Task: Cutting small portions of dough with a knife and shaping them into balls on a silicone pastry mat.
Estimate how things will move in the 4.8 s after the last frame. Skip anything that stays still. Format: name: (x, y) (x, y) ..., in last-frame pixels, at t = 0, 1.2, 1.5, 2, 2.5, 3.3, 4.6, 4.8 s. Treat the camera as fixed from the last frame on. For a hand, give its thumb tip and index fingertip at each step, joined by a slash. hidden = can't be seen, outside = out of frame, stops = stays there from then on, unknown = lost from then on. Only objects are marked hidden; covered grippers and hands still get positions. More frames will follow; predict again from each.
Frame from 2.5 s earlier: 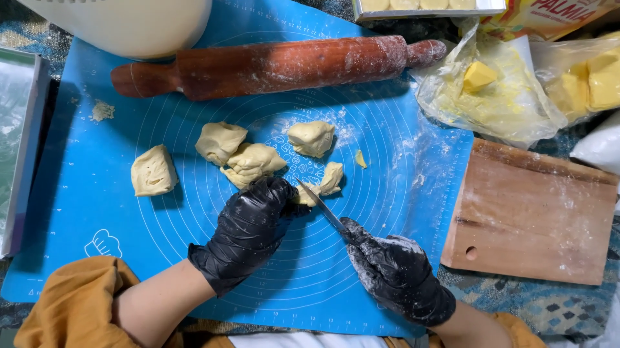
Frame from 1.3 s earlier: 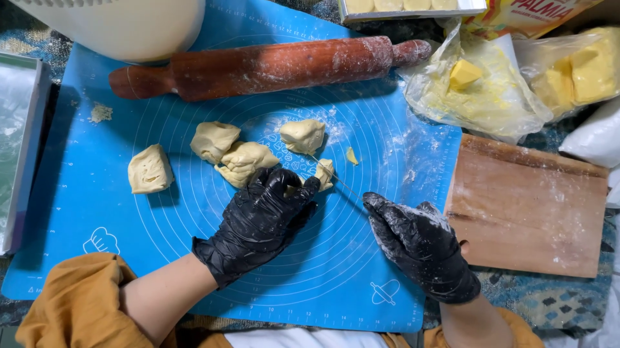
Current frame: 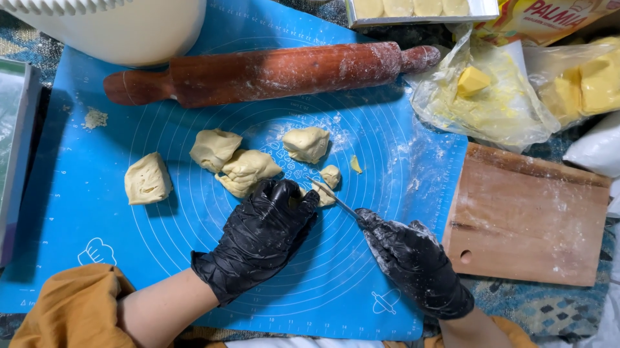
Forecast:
black-handled knife: (356, 217) (344, 225) (354, 220) (417, 174) (408, 195) (405, 184) (391, 201) (396, 188)
small dough piece: (325, 188) (312, 197) (314, 195) (323, 194) (313, 213) (251, 189) (246, 200) (245, 200)
sliver of yellow butter: (356, 164) (356, 164) (356, 164) (356, 164) (356, 164) (356, 164) (345, 163) (356, 148)
left hand: (306, 211)/(316, 191) (301, 211)/(305, 185) (301, 206)/(301, 177) (314, 210)/(337, 199) (316, 206)/(323, 205) (274, 164)/(280, 143) (233, 174)/(257, 199) (233, 172)/(256, 195)
right hand: (386, 237)/(356, 220) (367, 244)/(347, 230) (376, 225)/(357, 222) (441, 202)/(429, 180) (419, 199)/(413, 181) (402, 196)/(404, 180) (396, 210)/(394, 190) (405, 201)/(395, 181)

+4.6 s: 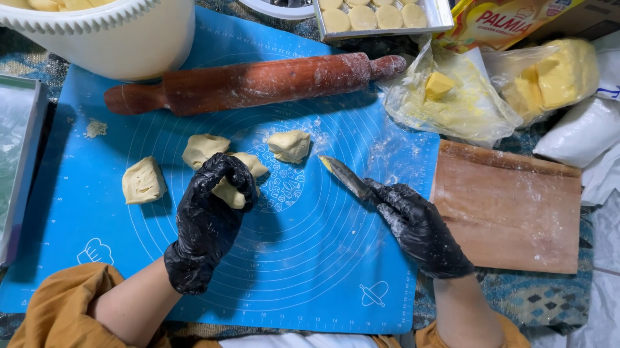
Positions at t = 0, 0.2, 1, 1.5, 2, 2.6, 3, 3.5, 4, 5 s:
black-handled knife: (368, 194) (374, 184) (339, 224) (329, 228) (367, 202) (345, 208) (374, 200) (382, 188) (391, 162) (388, 160)
small dough piece: (230, 192) (229, 192) (241, 167) (250, 163) (272, 192) (302, 198) (291, 195) (288, 208) (278, 186) (287, 183)
sliver of yellow butter: (325, 162) (336, 149) (288, 206) (280, 222) (329, 169) hidden hidden hidden hidden hidden
left hand: (217, 168)/(241, 192) (217, 167)/(240, 188) (219, 165)/(237, 135) (238, 167)/(214, 116) (294, 197)/(284, 163) (289, 214)/(279, 166) (276, 196)/(281, 165) (295, 197)/(305, 186) (278, 181)/(283, 163) (277, 177)/(289, 169)
right hand: (373, 202)/(370, 184) (382, 195)/(373, 177) (354, 229)/(334, 210) (341, 227)/(337, 230) (382, 211)/(367, 189) (346, 219)/(343, 202) (378, 191)/(392, 191) (394, 196)/(380, 179) (393, 166)/(400, 150) (372, 187)/(373, 165)

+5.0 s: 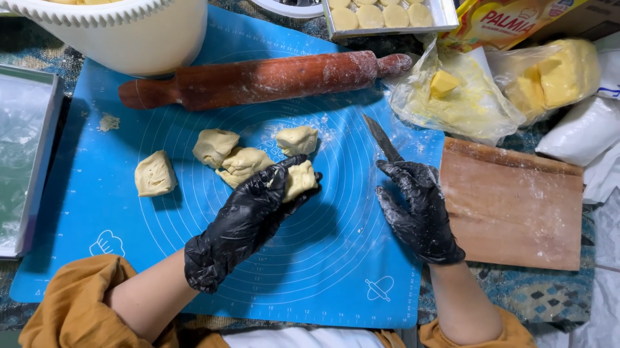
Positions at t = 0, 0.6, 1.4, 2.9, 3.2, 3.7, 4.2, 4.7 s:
small dough piece: (297, 180) (333, 206) (351, 213) (329, 228) (333, 231) (335, 235) (326, 233) (342, 231)
left hand: (288, 173)/(298, 166) (330, 223)/(335, 180) (323, 221)/(340, 200) (314, 232)/(327, 228) (330, 234)/(331, 222) (333, 247)/(343, 221) (310, 232)/(328, 226) (331, 247)/(343, 230)
right hand: (381, 184)/(382, 163) (346, 213)/(348, 184) (370, 212)/(368, 205) (342, 233)/(341, 215) (326, 247)/(332, 218) (342, 233)/(337, 228) (326, 232)/(318, 234) (341, 239)/(331, 220)

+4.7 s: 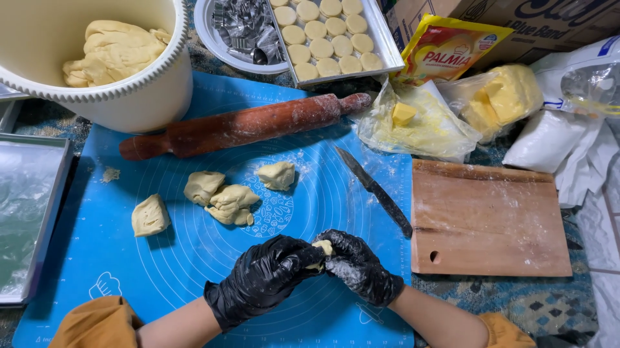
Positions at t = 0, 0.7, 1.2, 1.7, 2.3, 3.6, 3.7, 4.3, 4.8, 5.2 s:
small dough piece: (321, 250) (317, 236) (320, 257) (309, 238) (321, 246) (334, 250) (336, 251) (315, 258) (314, 241) (328, 241)
left hand: (310, 266)/(318, 248) (314, 254)/(308, 212) (297, 261)/(312, 254) (302, 236)/(303, 229) (323, 244)/(323, 242) (324, 249)/(332, 231) (325, 244)/(327, 226) (318, 246)/(317, 246) (304, 244)/(304, 234) (326, 246)/(319, 231)
right hand: (322, 259)/(312, 243) (330, 242)/(325, 228) (330, 254)/(323, 244) (321, 252)/(327, 230) (312, 247)/(313, 221) (341, 236)/(331, 236) (339, 237)/(332, 235) (316, 225)/(328, 202) (305, 255)/(316, 213) (337, 231)/(328, 227)

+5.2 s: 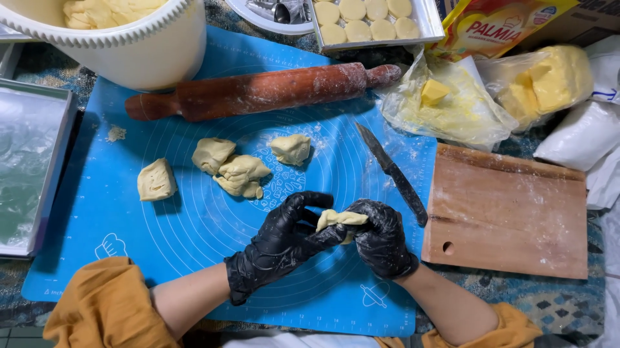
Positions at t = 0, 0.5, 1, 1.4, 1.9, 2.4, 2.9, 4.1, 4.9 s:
small dough piece: (340, 222) (311, 215) (321, 216) (315, 226) (328, 216) (366, 209) (389, 227) (373, 186) (385, 191)
left hand: (339, 228)/(332, 212) (309, 206)/(309, 204) (323, 197)/(326, 189) (318, 223)/(312, 221) (323, 225)/(318, 209) (313, 218)/(311, 200) (291, 212)/(284, 215) (310, 206)/(283, 226) (307, 197)/(280, 221)
right hand: (349, 212)/(340, 207) (341, 226)/(333, 202) (331, 220)/(332, 205) (328, 227)/(332, 208) (327, 222)/(332, 188) (348, 204)/(357, 190) (375, 186)/(365, 174) (372, 196)/(365, 178) (389, 193)/(399, 193)

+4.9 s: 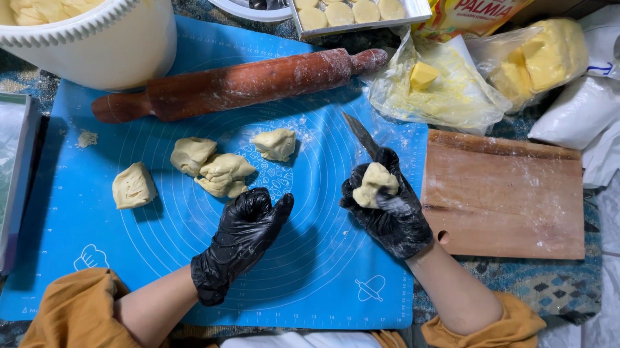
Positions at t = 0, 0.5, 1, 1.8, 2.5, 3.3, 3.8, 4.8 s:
black-handled knife: (378, 156) (378, 156) (378, 156) (378, 156) (378, 156) (378, 156) (378, 156) (446, 129)
small dough piece: (375, 185) (401, 207) (378, 186) (353, 136) (311, 121) stops
rounded dough piece: (275, 144) (275, 144) (275, 144) (275, 144) (275, 144) (267, 178) (291, 211) (255, 204)
left hand: (294, 194)/(267, 221) (295, 195)/(267, 223) (265, 200)/(265, 201) (191, 199)/(226, 201) (250, 173)/(252, 158) (242, 189)/(245, 155) (287, 230)/(288, 173) (267, 196)/(284, 189)
right hand: (379, 187)/(389, 186) (437, 181)/(409, 201) (382, 172)/(390, 185) (345, 166)/(351, 102) (300, 125)/(304, 108) (268, 180)/(263, 150) (310, 194)/(315, 149) (438, 133)/(434, 127)

